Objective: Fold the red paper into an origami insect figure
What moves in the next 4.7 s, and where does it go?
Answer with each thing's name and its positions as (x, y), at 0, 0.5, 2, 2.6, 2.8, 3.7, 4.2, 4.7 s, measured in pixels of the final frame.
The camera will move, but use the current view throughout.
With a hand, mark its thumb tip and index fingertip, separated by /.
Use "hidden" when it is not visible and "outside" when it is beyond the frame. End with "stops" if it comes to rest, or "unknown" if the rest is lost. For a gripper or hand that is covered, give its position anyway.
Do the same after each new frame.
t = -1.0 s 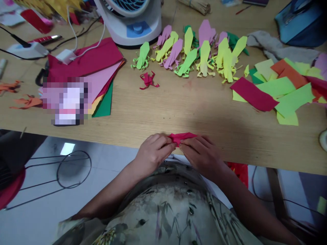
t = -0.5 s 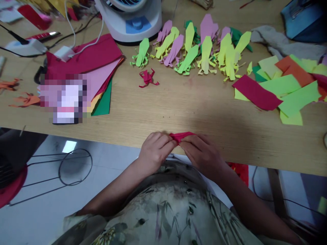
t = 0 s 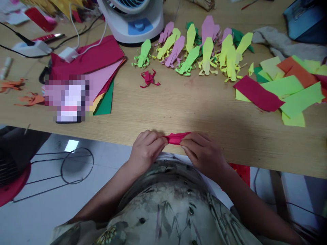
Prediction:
left hand: (167, 144)/(168, 142) (164, 141)/(162, 142) (163, 141)/(162, 142) (164, 141)/(162, 142) (163, 140)/(162, 143) (161, 142)/(164, 141) (169, 157)/(174, 143) (169, 159)/(170, 142)

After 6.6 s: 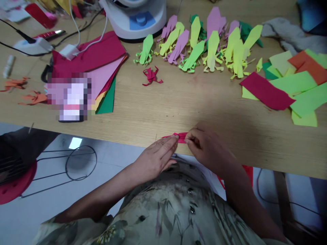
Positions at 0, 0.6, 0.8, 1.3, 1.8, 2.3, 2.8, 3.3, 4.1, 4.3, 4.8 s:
red paper origami piece: (180, 137) (186, 137) (186, 135) (190, 137) (189, 135) (191, 136) (190, 136) (190, 136) (191, 136) (192, 136) (189, 139)
left hand: (177, 162)/(182, 144) (184, 167)/(184, 140) (186, 168)/(187, 140) (186, 168)/(186, 140) (186, 164)/(186, 139) (186, 170)/(186, 140) (180, 165)/(187, 142) (182, 165)/(187, 141) (184, 166)/(187, 140) (182, 162)/(187, 141) (181, 150)/(187, 143)
right hand: (190, 140)/(188, 145) (189, 140)/(189, 142) (189, 138)/(188, 144) (201, 146)/(197, 146) (197, 142)/(195, 144) (198, 156)/(187, 145) (194, 157)/(188, 144) (192, 157)/(188, 143) (193, 156)/(193, 143) (199, 150)/(196, 138) (191, 141)/(189, 139)

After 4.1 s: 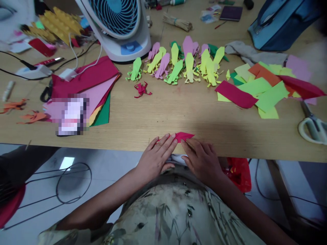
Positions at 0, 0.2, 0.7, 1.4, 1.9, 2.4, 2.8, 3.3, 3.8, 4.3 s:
red paper origami piece: (180, 137) (181, 136) (178, 140) (172, 134) (174, 136) (176, 136) (175, 138) stops
left hand: (177, 165)/(177, 141) (175, 162)/(177, 142) (172, 150)/(177, 144) (178, 137)/(170, 139) (181, 135)/(173, 138) (183, 138)/(178, 137) (181, 136)/(176, 139) (179, 131)/(167, 141) (178, 129)/(165, 139) (176, 124)/(164, 136)
right hand: (184, 155)/(182, 143) (187, 148)/(183, 138) (180, 141)/(179, 139) (177, 138)/(178, 140) (178, 137)/(181, 141) (175, 141)/(181, 150) (174, 142)/(181, 152) (174, 141)/(172, 149) (174, 143)/(170, 150) (174, 145)/(169, 152)

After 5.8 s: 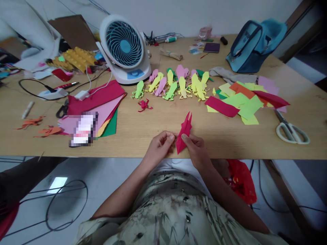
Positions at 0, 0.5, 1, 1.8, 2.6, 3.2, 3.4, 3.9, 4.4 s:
red paper origami piece: (184, 132) (185, 133) (187, 131) (179, 136) (183, 137) (182, 138) stops
left hand: (177, 135)/(175, 141) (187, 144)/(183, 152) (185, 146)/(182, 154) (185, 134)/(181, 134) (184, 139)/(180, 137) (177, 150)/(185, 144) stops
right hand: (181, 135)/(174, 138) (182, 134)/(174, 133) (185, 131)/(176, 131) (176, 139)/(177, 150) (190, 134)/(195, 131) (188, 136)/(190, 132) (189, 137)/(187, 136) (188, 138)/(188, 141) (186, 138)/(186, 142)

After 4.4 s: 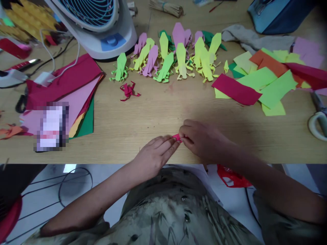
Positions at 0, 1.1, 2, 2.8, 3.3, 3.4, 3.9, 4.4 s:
red paper origami piece: (176, 137) (182, 136) (182, 135) (183, 135) (183, 136) (183, 135) (181, 137) (182, 140)
left hand: (170, 156)/(182, 143) (172, 153)/(183, 141) (171, 154)/(182, 142) (170, 155)/(181, 142) (178, 158)/(183, 142) (181, 165)/(182, 142) (179, 169)/(181, 143) (177, 143)/(178, 139)
right hand: (184, 137)/(185, 141) (188, 144)/(191, 150) (192, 149)/(185, 147) (188, 155)/(185, 145) (194, 165)/(191, 148) (193, 166)/(191, 148) (198, 141)/(190, 132) (193, 136)/(190, 136)

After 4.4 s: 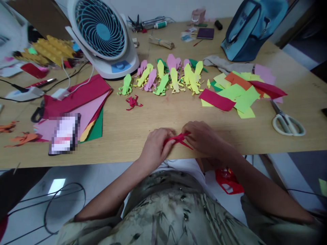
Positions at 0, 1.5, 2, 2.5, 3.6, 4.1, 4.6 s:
left hand: (174, 140)/(174, 138) (172, 140)/(172, 138) (170, 140)/(169, 139) (171, 141)/(172, 141) (172, 138)/(171, 140) (173, 142)/(174, 143) (166, 154)/(174, 143)
right hand: (187, 136)/(184, 136) (180, 138)/(177, 139) (180, 139)/(176, 141) (180, 139)/(176, 140) (180, 139)/(178, 141) (180, 139)/(178, 141) (181, 140)/(177, 144)

